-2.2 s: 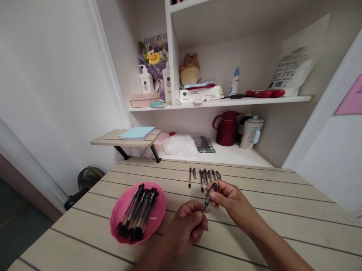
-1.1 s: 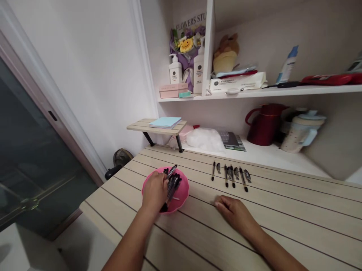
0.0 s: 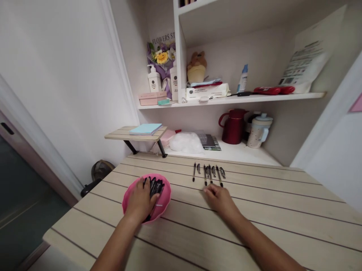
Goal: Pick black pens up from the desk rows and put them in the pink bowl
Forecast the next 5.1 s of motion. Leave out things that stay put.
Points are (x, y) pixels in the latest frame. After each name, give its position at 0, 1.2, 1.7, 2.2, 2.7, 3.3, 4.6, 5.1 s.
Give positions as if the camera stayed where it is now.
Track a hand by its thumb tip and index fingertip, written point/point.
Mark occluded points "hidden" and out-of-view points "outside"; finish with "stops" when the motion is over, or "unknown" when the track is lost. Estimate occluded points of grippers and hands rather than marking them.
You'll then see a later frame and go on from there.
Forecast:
black gel pen: (219, 176) (209, 185) (213, 187) (217, 188) stops
left hand: (156, 193)/(149, 179) (210, 191)/(213, 196) (212, 194)/(216, 200) (215, 198)/(218, 203) stops
right hand: (206, 190)/(207, 197) (227, 177)/(231, 172) (231, 183)/(229, 179) (226, 173)/(224, 173) (223, 176)/(222, 177) (223, 177)/(224, 181) (222, 179)/(218, 178) (223, 176)/(221, 180)

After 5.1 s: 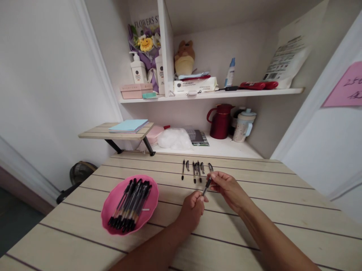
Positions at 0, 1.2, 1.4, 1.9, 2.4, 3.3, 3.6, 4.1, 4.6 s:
clear and black pen cap: (210, 167) (210, 167) (210, 167) (210, 167) (210, 167) (211, 164) (218, 170) (224, 170) (224, 171)
right hand: (211, 176)/(209, 179) (210, 178)/(208, 178) (211, 179)/(212, 180) (209, 179)/(208, 179) (211, 179)/(210, 180) (208, 166)/(210, 164) (216, 172)/(220, 175) (223, 171)/(225, 170) (222, 171)/(223, 170)

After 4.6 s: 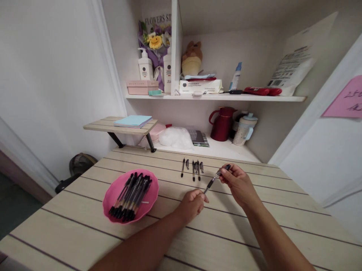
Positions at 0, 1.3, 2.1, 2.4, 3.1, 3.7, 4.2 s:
black gel pen: (209, 186) (211, 189) (140, 187) (139, 188) hidden hidden hidden
clear and black pen cap: (224, 169) (218, 183) hidden hidden hidden hidden hidden
left hand: (205, 195)/(207, 202) (205, 197)/(206, 199) (134, 199)/(133, 191) (134, 197)/(133, 191) (202, 210)/(204, 211) (202, 199)/(204, 199) (195, 188)/(195, 187)
right hand: (222, 170)/(223, 170) (219, 178)/(218, 186) (216, 192)/(218, 195) (217, 191)/(218, 195) (212, 187)/(213, 194) (201, 166)/(203, 168) (199, 175)/(200, 182)

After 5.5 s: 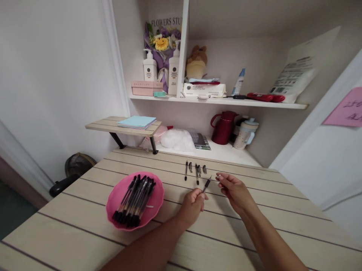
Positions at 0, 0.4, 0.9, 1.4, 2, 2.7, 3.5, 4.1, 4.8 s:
clear and black pen cap: (205, 169) (205, 169) (205, 169) (205, 169) (205, 169) (205, 169) (205, 169) (205, 169) (225, 172)
right hand: (218, 178)/(217, 176) (217, 178)/(215, 176) (214, 180)/(213, 180) stops

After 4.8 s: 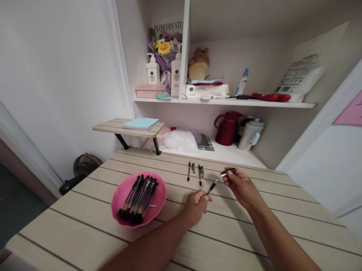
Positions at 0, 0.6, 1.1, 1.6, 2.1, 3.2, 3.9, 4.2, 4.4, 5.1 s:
black gel pen: (211, 189) (212, 193) (212, 192) (218, 200) (206, 213) (143, 193) hidden hidden hidden hidden
black gel pen: (200, 175) (200, 175) (200, 175) (200, 175) (200, 175) (200, 175) (200, 175) (199, 171) (199, 170) (185, 180)
clear and black pen cap: (228, 172) (218, 186) (217, 185) (225, 193) (214, 206) hidden hidden hidden hidden hidden
left hand: (207, 197)/(211, 202) (209, 200)/(213, 205) (209, 201)/(214, 205) (215, 211)/(222, 207) (202, 226)/(211, 226) (133, 194)/(135, 193) (186, 196)/(190, 191) (201, 196)/(200, 195) (196, 192)/(196, 191) (188, 185)/(190, 191)
right hand: (227, 172)/(225, 170) (216, 188)/(214, 186) (214, 188)/(216, 192) (225, 196)/(220, 188) (210, 207)/(210, 204) (208, 214)/(203, 213) (209, 186)/(211, 194) (200, 180)/(203, 183) (202, 180)/(202, 185) (201, 174)/(206, 167)

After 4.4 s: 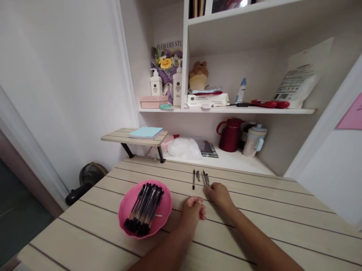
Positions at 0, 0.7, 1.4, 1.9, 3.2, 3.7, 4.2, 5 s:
black gel pen: (205, 178) (190, 189) (214, 199) (215, 200) (213, 201) (215, 200) (215, 203) (216, 200)
left hand: (203, 201)/(203, 200) (194, 194)/(196, 200) (212, 210)/(214, 216) (212, 210)/(214, 217) (211, 209)/(214, 212) (213, 210)/(216, 217) stops
right hand: (208, 189)/(209, 194) (207, 182)/(212, 175) (229, 187)/(228, 184) (221, 191)/(218, 186) (219, 191)/(221, 197) (220, 191)/(219, 194) (220, 194)/(220, 197) (223, 191)/(218, 192)

